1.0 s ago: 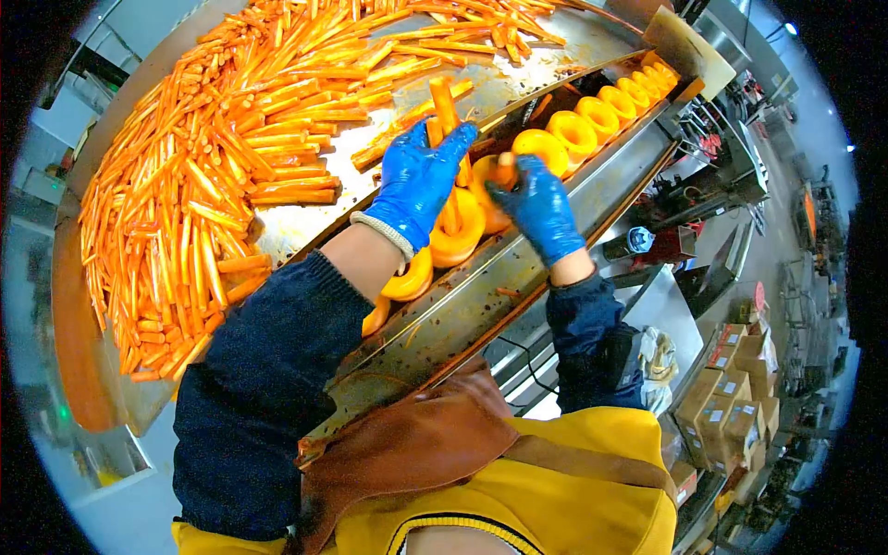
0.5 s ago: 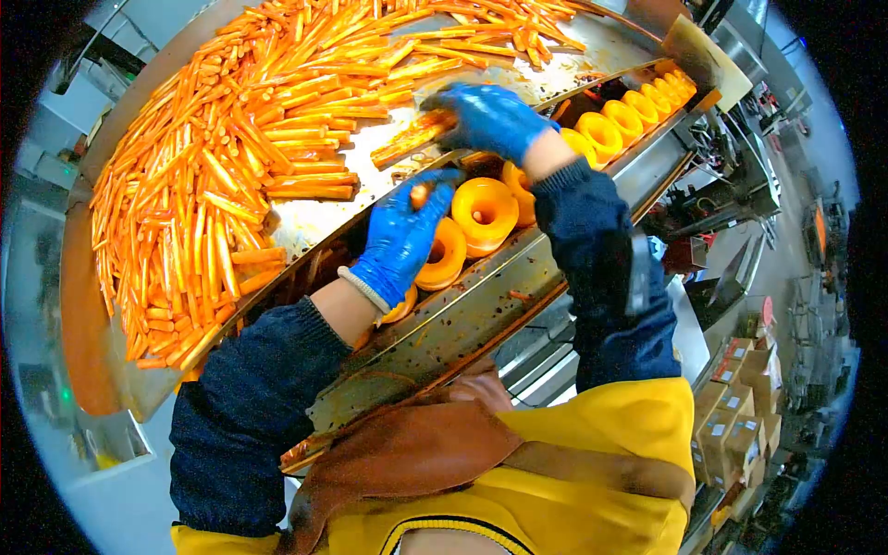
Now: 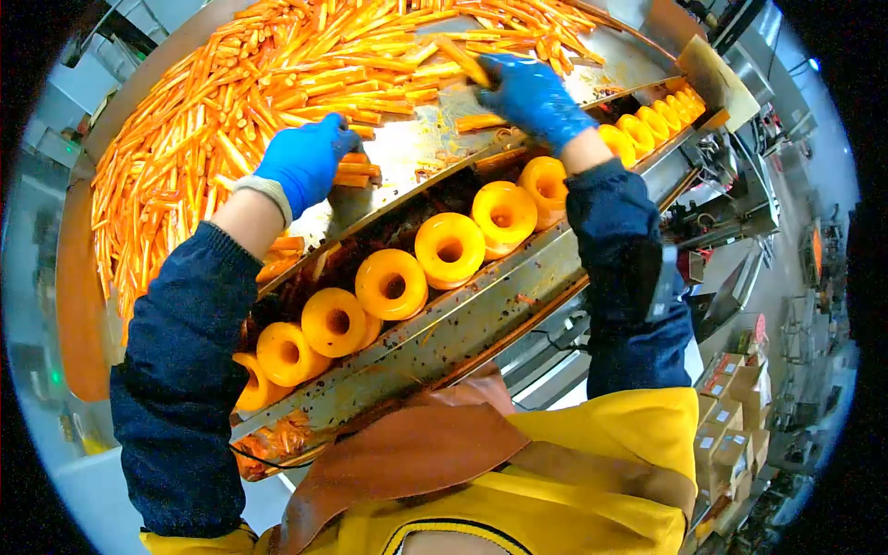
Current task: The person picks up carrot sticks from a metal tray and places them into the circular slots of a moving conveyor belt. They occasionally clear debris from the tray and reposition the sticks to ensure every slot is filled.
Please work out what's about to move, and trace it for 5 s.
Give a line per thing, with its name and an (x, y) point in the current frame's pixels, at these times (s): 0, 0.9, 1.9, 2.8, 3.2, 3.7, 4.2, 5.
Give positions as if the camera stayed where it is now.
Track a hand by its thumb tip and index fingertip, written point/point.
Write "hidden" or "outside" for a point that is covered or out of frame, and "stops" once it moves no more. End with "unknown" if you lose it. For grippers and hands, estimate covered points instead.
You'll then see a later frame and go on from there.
bunch of orange carrot sticks: (469, 65) (571, 117) (418, 289) (379, 293) hidden hidden hidden hidden
bunch of orange carrot sticks: (347, 169) (263, 125) (340, 302) hidden hidden hidden hidden hidden
bunch of orange carrot sticks: (282, 250) (282, 250) (282, 250) (274, 249) (289, 237) (212, 274) (221, 269) hidden
orange carrot stick: hidden (315, 202) (315, 202) (315, 202) (293, 197) (421, 263) hidden hidden
bunch of orange carrot sticks: hidden hidden hidden hidden hidden hidden (277, 138) (492, 169)
left hand: (333, 157)/(361, 136) (274, 130)/(272, 114) (370, 290)/(385, 267) (255, 254)/(259, 201) (269, 255)/(271, 227) (213, 283)/(222, 257) (238, 293)/(245, 263) (162, 255)/(163, 227)
right hand: (478, 89)/(478, 64) (544, 129)/(549, 118) (424, 263)/(414, 246) (382, 268)/(403, 241) (296, 210)/(304, 190) (403, 276)/(420, 235) (278, 171)/(299, 144) (501, 206)/(513, 201)

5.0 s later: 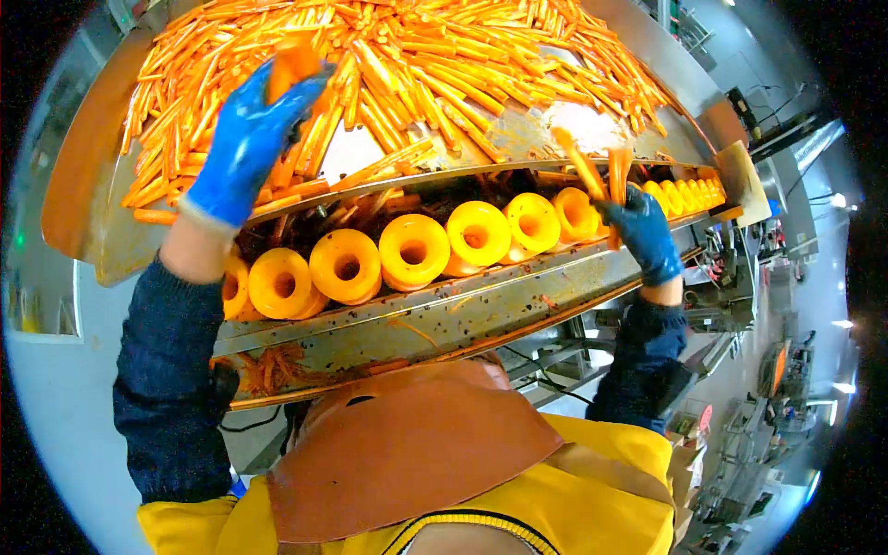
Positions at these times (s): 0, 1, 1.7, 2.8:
bunch of orange carrot sticks: (294, 80) (303, 216) hidden hidden
bunch of orange carrot sticks: hidden hidden (433, 96) (501, 205)
left hand: (316, 84)/(320, 64) (320, 191)/(331, 163) (386, 169)/(378, 148) (223, 144)/(228, 143)
right hand: (599, 202)/(602, 203) (503, 212)/(515, 190) (438, 118)/(455, 113) (468, 214)/(466, 207)

